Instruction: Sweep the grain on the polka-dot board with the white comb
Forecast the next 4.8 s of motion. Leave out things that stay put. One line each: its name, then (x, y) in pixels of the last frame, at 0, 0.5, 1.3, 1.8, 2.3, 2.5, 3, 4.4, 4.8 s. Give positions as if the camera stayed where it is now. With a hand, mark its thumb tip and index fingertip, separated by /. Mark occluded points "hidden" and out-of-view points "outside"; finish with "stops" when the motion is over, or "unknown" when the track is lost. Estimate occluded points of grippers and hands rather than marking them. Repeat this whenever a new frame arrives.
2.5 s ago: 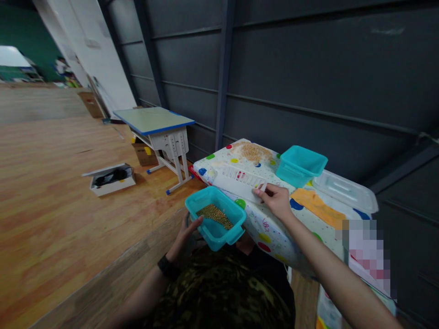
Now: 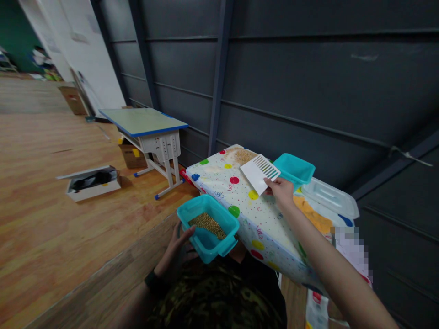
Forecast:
white slotted comb: (260, 174) (255, 178) (246, 174) (242, 174) (241, 175) (243, 173) (241, 176) stops
right hand: (261, 177)/(265, 182) (260, 186)/(264, 195) (255, 184)/(257, 192) (254, 183)/(257, 192) (254, 183)/(256, 191) (255, 183)/(256, 191) (254, 183)/(258, 192) stops

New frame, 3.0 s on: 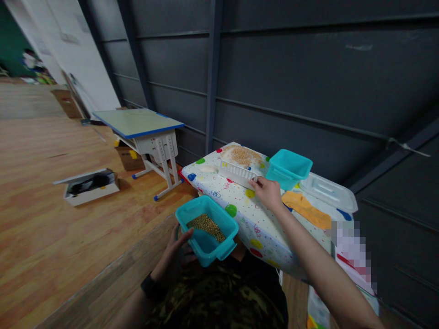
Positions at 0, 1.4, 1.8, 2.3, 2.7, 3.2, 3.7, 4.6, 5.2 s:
white slotted comb: (238, 174) (238, 175) (238, 176) (237, 178) (237, 178) (236, 180) (235, 186) (264, 178) (241, 172)
right hand: (251, 181)/(256, 190) (252, 182)/(256, 191) (252, 183)/(257, 191) (252, 183)/(260, 192) (249, 184)/(260, 193) (248, 186)/(259, 196) (247, 193)/(257, 205) (269, 185)/(274, 196) (245, 184)/(245, 191)

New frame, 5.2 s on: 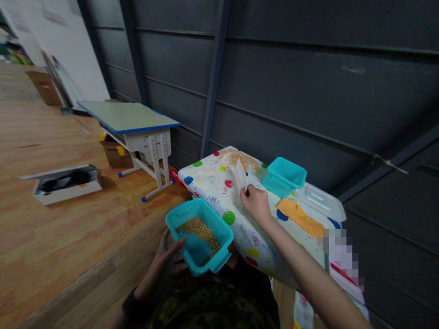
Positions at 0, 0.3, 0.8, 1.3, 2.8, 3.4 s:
white slotted comb: (239, 178) (222, 171) (226, 165) (226, 182) (221, 164) (219, 166)
right hand: (243, 191)/(243, 197) (223, 183)/(223, 188) (233, 176)/(235, 183) (235, 186)/(241, 186) (226, 173)/(226, 179) (228, 177)/(227, 183)

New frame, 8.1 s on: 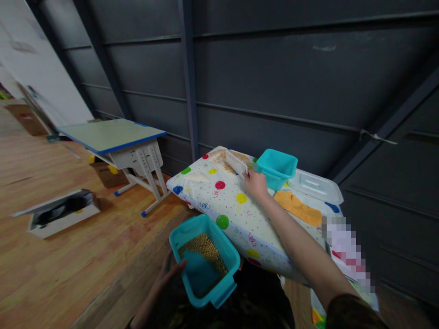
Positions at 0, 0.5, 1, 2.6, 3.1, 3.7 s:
white slotted comb: (236, 164) (231, 164) (236, 163) (238, 172) stops
teal plastic container with beans: (204, 260) (202, 256) (203, 257) (200, 254) (199, 252) hidden
right hand: (246, 174)/(245, 177) (246, 174)/(246, 177) (243, 172)/(243, 179) (252, 179)/(251, 185) (251, 178)/(253, 185) (248, 178)/(247, 181)

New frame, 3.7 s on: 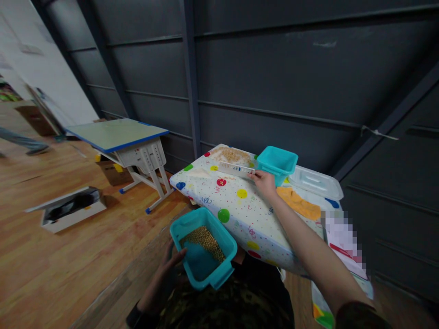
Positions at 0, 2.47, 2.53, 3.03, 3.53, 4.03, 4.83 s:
white slotted comb: (237, 170) (239, 186) (240, 185) (246, 187) (244, 194) (254, 203) (249, 206)
right hand: (249, 174)/(248, 177) (252, 188)/(251, 191) (254, 188)/(253, 190) (260, 193)/(260, 199) (256, 201)/(261, 216) (266, 217)/(267, 227) (263, 226)/(261, 234)

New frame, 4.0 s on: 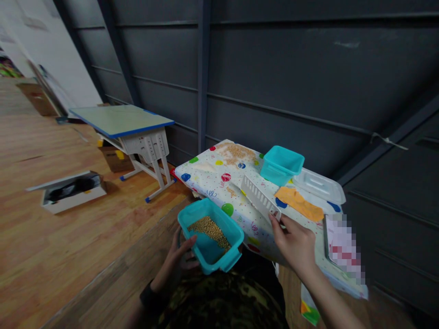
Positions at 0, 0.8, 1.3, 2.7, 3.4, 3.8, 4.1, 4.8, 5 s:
white slotted comb: (259, 200) (255, 202) (249, 211) (251, 201) (250, 193) (249, 194) (249, 197) (242, 180) (242, 172)
right hand: (271, 215)/(270, 225) (268, 223)/(264, 231) (266, 224)/(264, 233) (264, 216)/(264, 222) (262, 204)/(266, 218) (261, 207)/(266, 223) (263, 209)/(266, 221) (248, 180)/(255, 187) (248, 174)/(254, 179)

